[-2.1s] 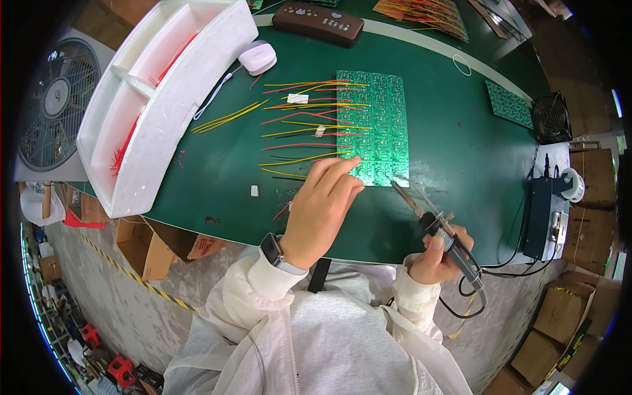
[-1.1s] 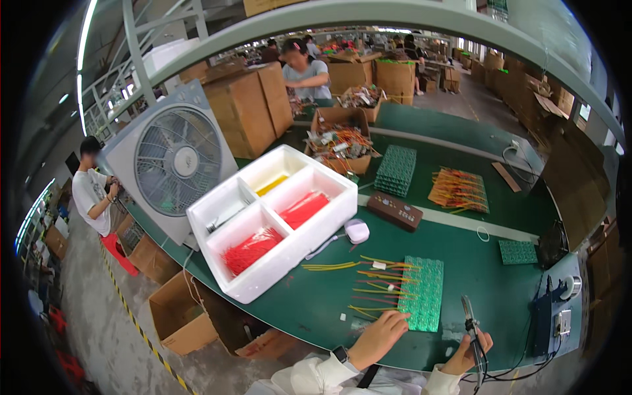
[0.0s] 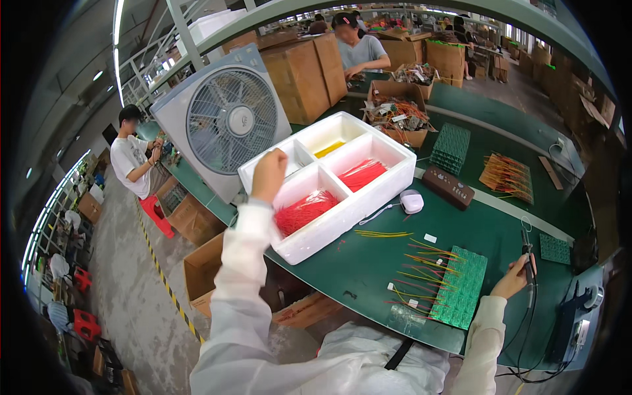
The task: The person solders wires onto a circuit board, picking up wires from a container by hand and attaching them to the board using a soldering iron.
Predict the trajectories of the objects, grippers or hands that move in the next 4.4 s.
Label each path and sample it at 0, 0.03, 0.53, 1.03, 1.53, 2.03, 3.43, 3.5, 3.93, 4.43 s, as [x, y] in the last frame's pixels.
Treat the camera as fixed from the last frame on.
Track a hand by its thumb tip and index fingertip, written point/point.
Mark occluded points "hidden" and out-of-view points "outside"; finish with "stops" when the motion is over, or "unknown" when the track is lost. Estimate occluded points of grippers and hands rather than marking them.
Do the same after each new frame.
soldering iron: [528, 257] [527, 257] [525, 257] [521, 262] [518, 258] [518, 258] [513, 267] [513, 268] [511, 276] [501, 280]
thin black wire: hidden hidden hidden hidden [285, 165] [278, 152] hidden hidden hidden [456, 259]
left hand: [292, 166]/[290, 161] [280, 160]/[279, 157] [268, 177]/[267, 174] [269, 174]/[266, 173] [276, 169]/[277, 167] [267, 154]/[266, 148] [455, 254]/[455, 251] [459, 255]/[458, 252] [456, 262]/[458, 258] [455, 262]/[457, 257]
right hand: [524, 258]/[530, 254] [522, 256]/[528, 252] [519, 259]/[528, 255] [516, 261]/[524, 256] [515, 261]/[520, 255] [515, 261]/[520, 256] [511, 267]/[513, 263] [510, 270]/[514, 266] [510, 277]/[514, 275] [500, 284]/[506, 278]

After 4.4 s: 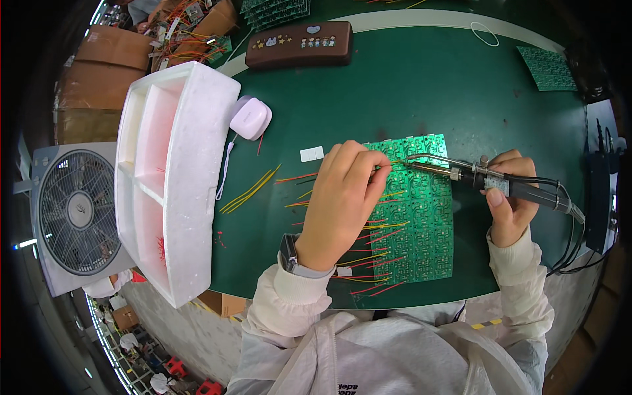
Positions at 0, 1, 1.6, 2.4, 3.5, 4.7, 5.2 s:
soldering iron: [489, 180] [482, 181] [478, 188] [494, 185] [512, 164] [502, 162] [496, 174]
thin black wire: hidden hidden hidden hidden hidden [124, 182] [300, 223]
left hand: [381, 171]/[380, 163] [382, 172]/[380, 164] [383, 171]/[384, 164] [381, 170]/[384, 165] [125, 202]/[125, 187] [123, 197]/[121, 194] [277, 226]/[282, 223]
right hand: [488, 192]/[497, 169] [482, 195]/[490, 171] [476, 201]/[486, 177] [495, 198]/[502, 175] [514, 171]/[516, 162] [506, 170]/[510, 162] [497, 184]/[505, 173]

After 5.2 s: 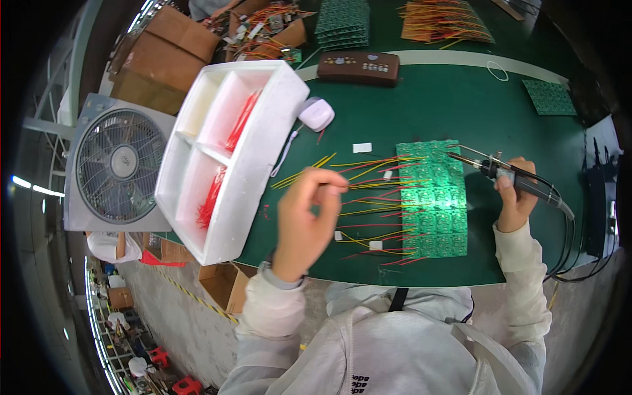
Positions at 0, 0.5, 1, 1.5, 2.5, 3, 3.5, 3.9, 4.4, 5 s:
soldering iron: [500, 171] [498, 185] [495, 197] [492, 197] [486, 203] [485, 204] [489, 199] [490, 198] [489, 194] [489, 192]
thin black wire: [354, 186] [411, 181] [411, 187] [410, 187] [412, 188] [412, 189] [412, 188] [412, 188] [412, 187] hidden
left hand: [336, 186]/[340, 184] [415, 184]/[415, 176] [416, 190]/[416, 184] stops
right hand: [500, 177]/[507, 171] [497, 191]/[503, 181] [495, 203]/[502, 191] [492, 203]/[497, 189] [487, 212]/[494, 195] [485, 213]/[493, 196] [490, 206]/[495, 191] [491, 204]/[495, 190] [491, 201]/[493, 187] [489, 199]/[492, 185]

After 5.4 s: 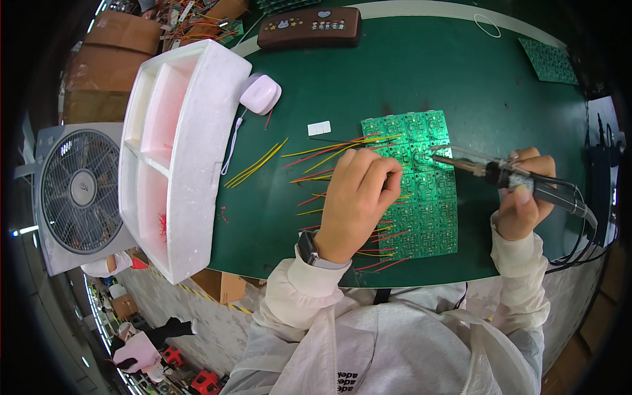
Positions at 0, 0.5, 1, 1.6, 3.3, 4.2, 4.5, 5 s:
soldering iron: [511, 177] [526, 175] [516, 177] [513, 170] [496, 207] [496, 205] stops
left hand: [389, 175]/[393, 169] [392, 167]/[392, 162] [163, 168]/[148, 161] [147, 144]/[143, 142] [391, 198]/[391, 192] stops
right hand: [518, 190]/[515, 168] [534, 188]/[529, 165] [525, 189]/[522, 166] [520, 177]/[516, 158] [502, 211]/[503, 194] [502, 210]/[502, 191] stops

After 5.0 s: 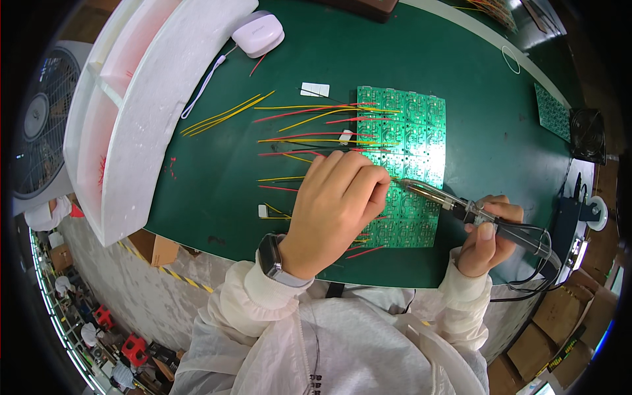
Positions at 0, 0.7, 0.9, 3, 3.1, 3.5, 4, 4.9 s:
soldering iron: [478, 215] [475, 212] hidden [473, 215] [473, 216] [470, 220] [478, 222] [525, 209]

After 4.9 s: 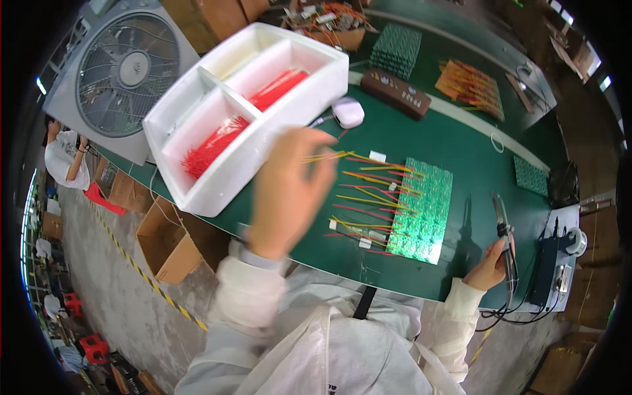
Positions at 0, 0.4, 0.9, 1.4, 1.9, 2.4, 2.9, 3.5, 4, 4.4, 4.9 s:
soldering iron: [506, 237] [497, 247] [487, 241] [484, 242] [475, 241] [471, 255] [463, 259] stops
thin black wire: hidden hidden hidden [192, 82] [276, 134] [412, 232] [404, 233] [390, 235] [391, 235] [408, 234] [409, 234]
left hand: [322, 154]/[320, 141] [200, 109]/[202, 104] [198, 100]/[197, 102] [187, 81]/[186, 78] [252, 127]/[254, 125] [400, 234]/[403, 229] [394, 235]/[399, 229] [394, 235]/[398, 229] [394, 236]/[400, 230] stops
right hand: [502, 240]/[508, 232] [493, 250]/[501, 244] [482, 243]/[489, 239] [480, 245]/[485, 236] [471, 247]/[478, 239] [470, 259]/[476, 249] [463, 265]/[468, 253] stops

